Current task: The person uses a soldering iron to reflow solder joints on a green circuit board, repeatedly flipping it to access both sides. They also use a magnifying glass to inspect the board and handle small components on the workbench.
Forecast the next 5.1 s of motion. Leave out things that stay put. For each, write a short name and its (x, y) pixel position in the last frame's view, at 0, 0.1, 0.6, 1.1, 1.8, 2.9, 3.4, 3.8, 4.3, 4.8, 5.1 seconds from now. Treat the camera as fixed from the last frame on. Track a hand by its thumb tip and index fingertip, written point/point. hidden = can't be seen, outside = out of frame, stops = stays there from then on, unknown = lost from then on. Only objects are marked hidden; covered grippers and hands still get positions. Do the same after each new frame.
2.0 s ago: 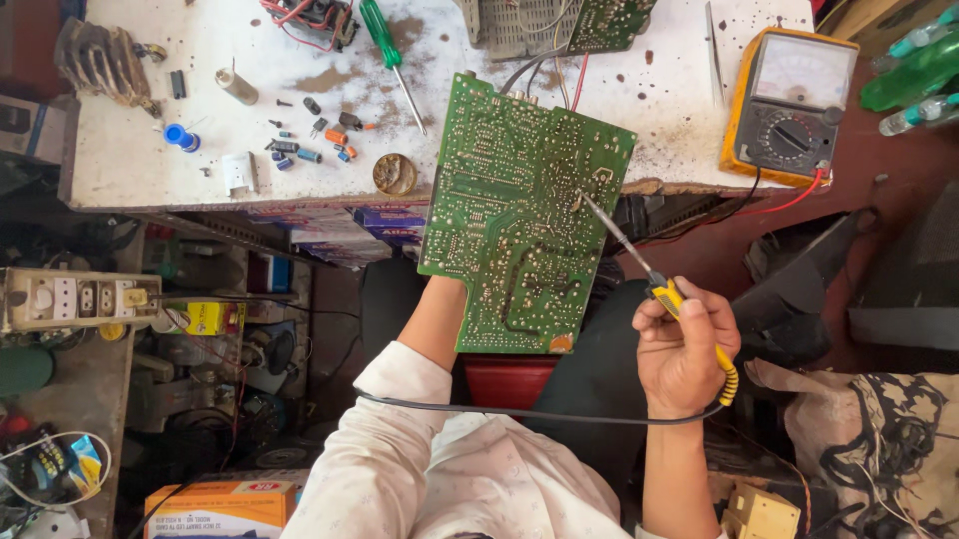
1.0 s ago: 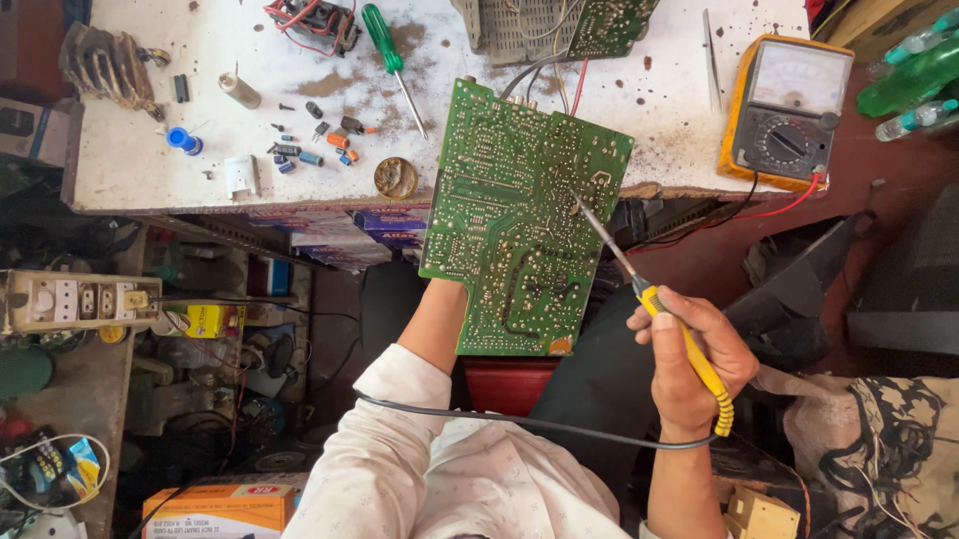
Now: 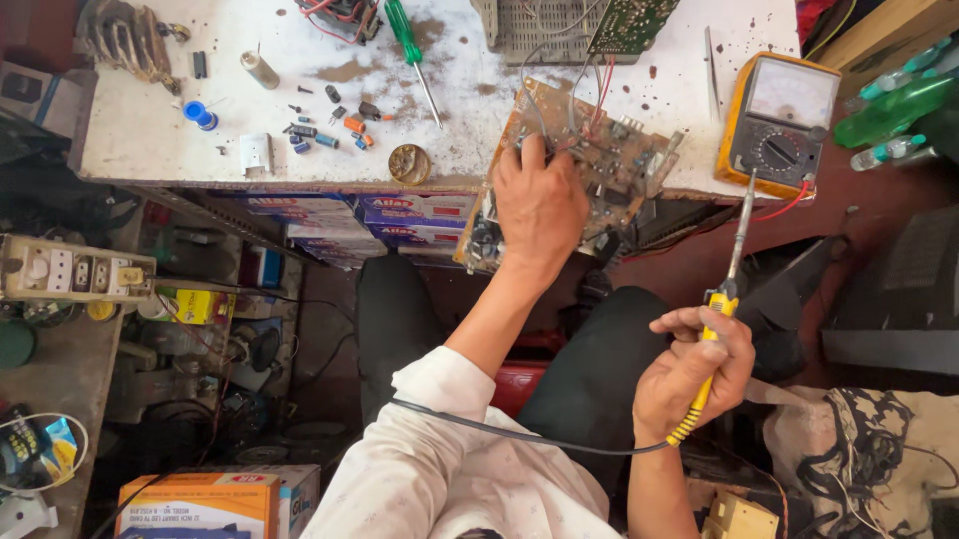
yellow soldering iron: (724, 299) (715, 300) (678, 292) (678, 285) (661, 253) (659, 249) (659, 245) stops
left hand: (573, 164)/(565, 159) (577, 168)/(562, 162) (555, 174)/(560, 162) (559, 167)/(552, 169) (565, 173)/(553, 174) (556, 176)/(560, 161) (556, 174)/(563, 161) (495, 138)/(507, 137) (458, 139)/(472, 138) (350, 133)/(345, 113) (411, 169)/(405, 147)
right hand: (713, 350)/(708, 313) (701, 352)/(695, 315) (661, 342)/(661, 304) (657, 330)/(657, 296) (613, 258)/(636, 260) (616, 255)/(634, 256) (619, 247)/(635, 249) stops

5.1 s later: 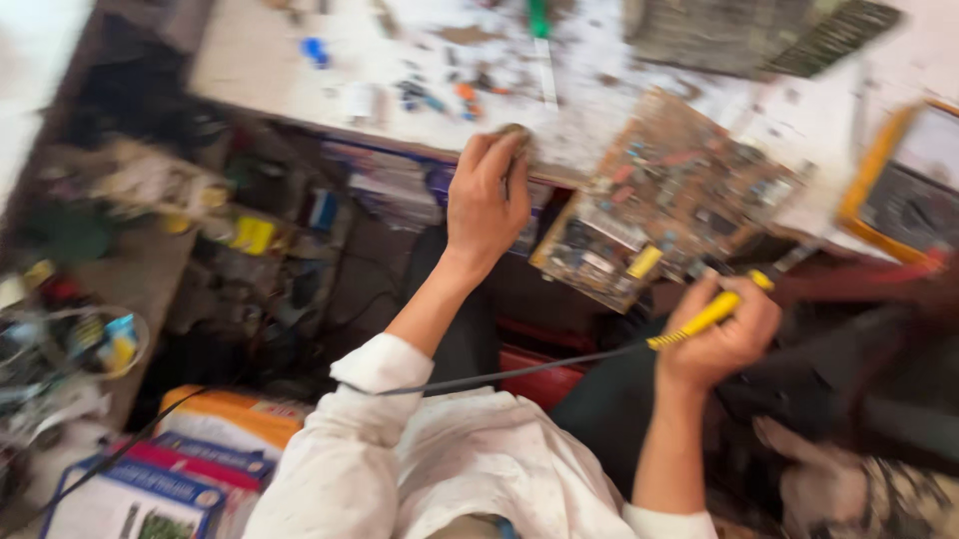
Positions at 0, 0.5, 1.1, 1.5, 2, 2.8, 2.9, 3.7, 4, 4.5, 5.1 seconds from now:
large green and brown circuit board: (667, 199) (699, 216) (721, 211) (772, 241) (774, 223) (613, 187) (612, 192) (631, 189) (642, 186) (658, 146) (634, 194)
yellow soldering iron: (757, 281) (770, 293) (783, 307) (828, 355) (748, 332) (707, 312) (773, 322) (786, 279) (754, 280) (535, 174) (726, 260)
left hand: (519, 156)/(519, 132) (689, 234)/(700, 196) (702, 215)/(721, 190) (733, 211)/(750, 185) (722, 187)/(722, 160) (590, 133)/(616, 135) (587, 135)/(613, 133) (597, 129)/(623, 137) (617, 125)/(640, 132) (611, 122)/(639, 113) (612, 138)/(631, 144)
right hand: (711, 274)/(725, 283) (720, 283)/(743, 292) (726, 293)/(757, 307) (743, 312)/(792, 351) (687, 299)/(723, 339) (685, 378)/(682, 336) (795, 403)/(775, 350) (797, 307)/(818, 293) (749, 301)/(767, 283) (518, 170)/(528, 159) (736, 275)/(752, 258)

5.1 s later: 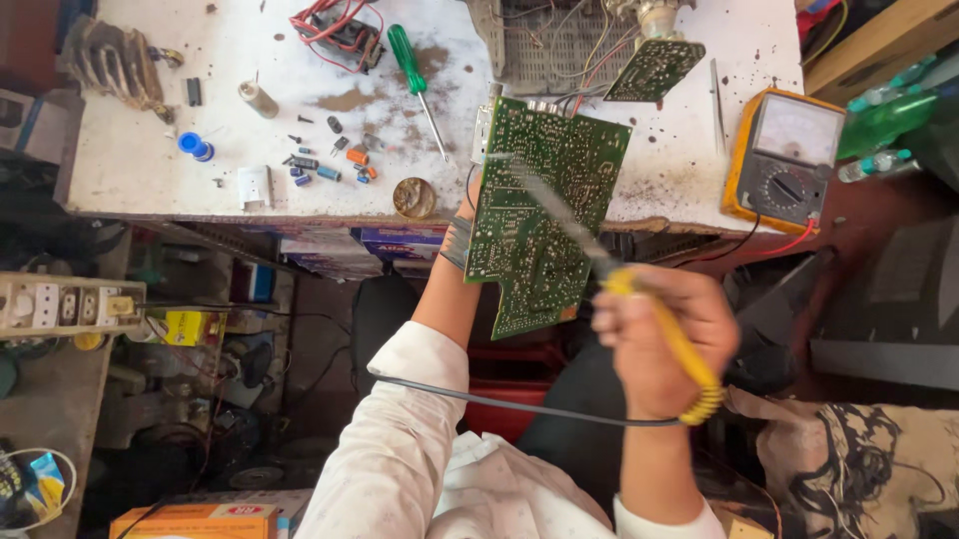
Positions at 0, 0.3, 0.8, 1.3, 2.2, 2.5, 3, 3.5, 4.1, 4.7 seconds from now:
yellow soldering iron: (616, 277) (652, 268) (644, 260) (635, 264) (644, 266) (645, 265) (646, 258) (650, 256) (643, 254) (643, 251)
right hand: (627, 289)/(637, 270) (656, 292)/(673, 275) (645, 280)/(662, 260) (632, 284)/(649, 269) (643, 287)/(659, 271) (649, 286)/(663, 271) (662, 279)/(667, 264) (670, 274)/(666, 262) (665, 268)/(661, 259) (664, 263)/(660, 257)

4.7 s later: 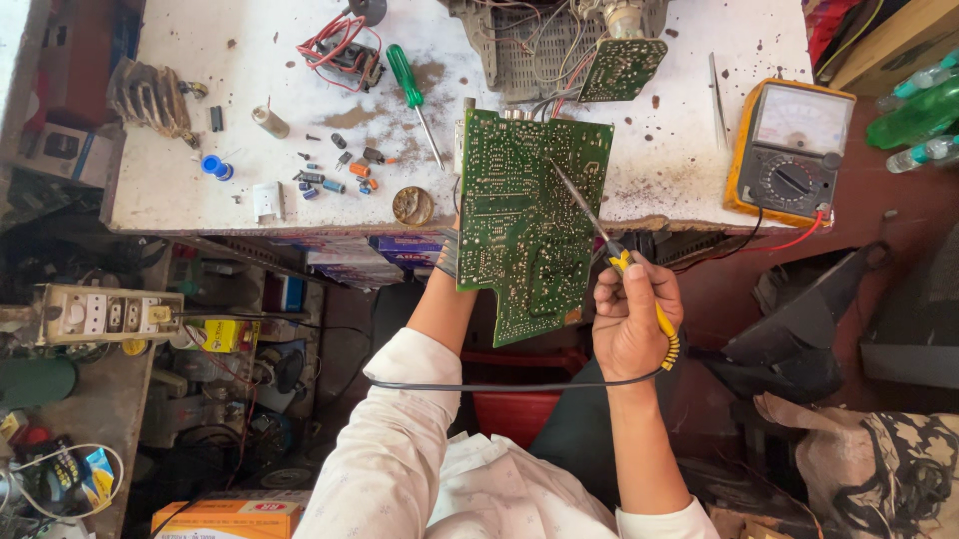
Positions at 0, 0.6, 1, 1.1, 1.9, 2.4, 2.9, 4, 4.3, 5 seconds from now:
right hand: (639, 269)/(636, 263) (640, 270)/(638, 264) (639, 276)/(638, 266) (637, 276)/(637, 267) (639, 273)/(637, 264) (638, 277)/(638, 268) (631, 273)/(632, 263) (624, 284)/(630, 269) (625, 280)/(629, 267) (625, 272)/(627, 260)

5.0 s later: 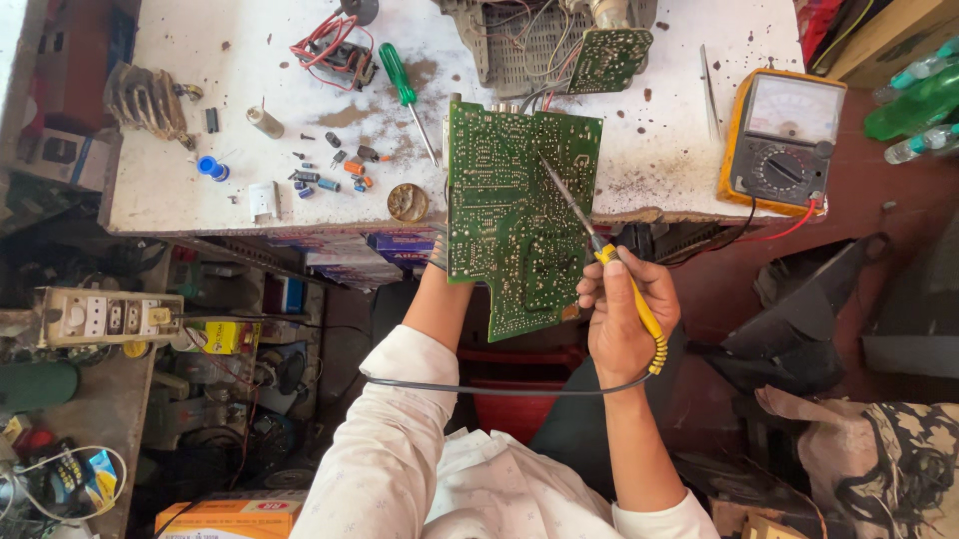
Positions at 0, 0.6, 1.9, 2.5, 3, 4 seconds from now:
large green and brown circuit board: (523, 213) (523, 213) (524, 214) (526, 213) (529, 208) (566, 202)
yellow soldering iron: (605, 252) (607, 251) (607, 254) (606, 251) (676, 273) (668, 295)
left hand: (479, 171)/(507, 171) (476, 171)/(506, 173) (481, 176)/(504, 175) (490, 174)/(509, 173) (491, 168)/(506, 166) (511, 165)/(518, 168)
right hand: (618, 267)/(620, 255) (626, 264)/(623, 256) (625, 267)/(621, 259) (625, 263)/(622, 255) (695, 278)/(679, 270) (601, 292)/(627, 302)

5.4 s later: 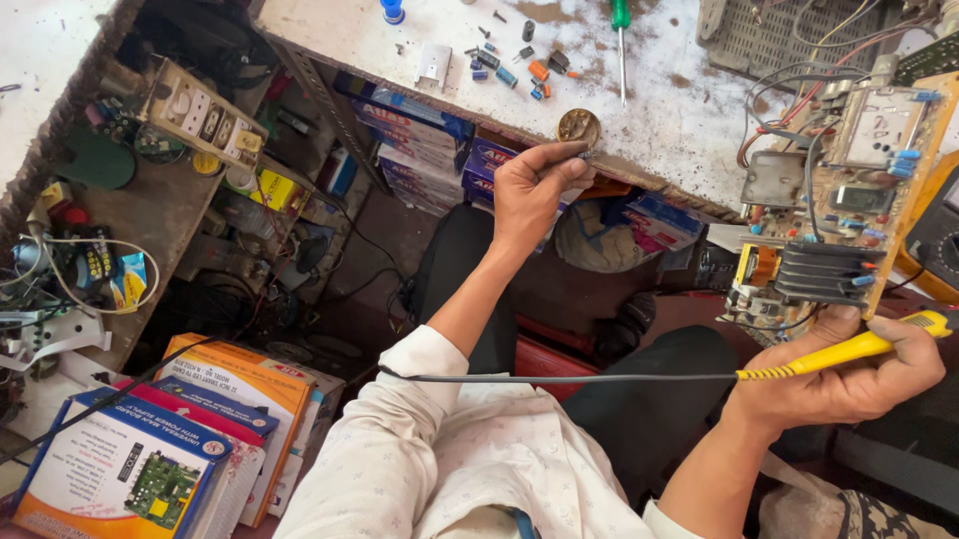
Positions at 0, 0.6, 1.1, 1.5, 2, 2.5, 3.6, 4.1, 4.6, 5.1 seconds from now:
large green and brown circuit board: (839, 202) (840, 204) (845, 206) (852, 227) (875, 240) (870, 285) (754, 212) (708, 212) (718, 208) (709, 211)
yellow soldering iron: (926, 325) (922, 327) (924, 331) (930, 352) (956, 368) (914, 396) (812, 342) (913, 338) (859, 296) (833, 284)
left hand: (578, 163)/(582, 143) (580, 168)/(584, 149) (582, 170)/(588, 152) (534, 131)/(531, 119) (658, 200)/(654, 183) (788, 249)/(798, 192) (715, 193)/(732, 172) (701, 153)/(729, 161) (713, 135)/(745, 151) (708, 145)/(736, 157)
right hand: (854, 313)/(869, 329) (852, 313)/(867, 330) (854, 318)/(869, 332) (861, 333)/(878, 354) (880, 358)/(898, 373) (857, 391)/(876, 402) (729, 309)/(791, 342) (957, 407)/(878, 359) (865, 326)/(880, 299) (840, 309)/(852, 284)

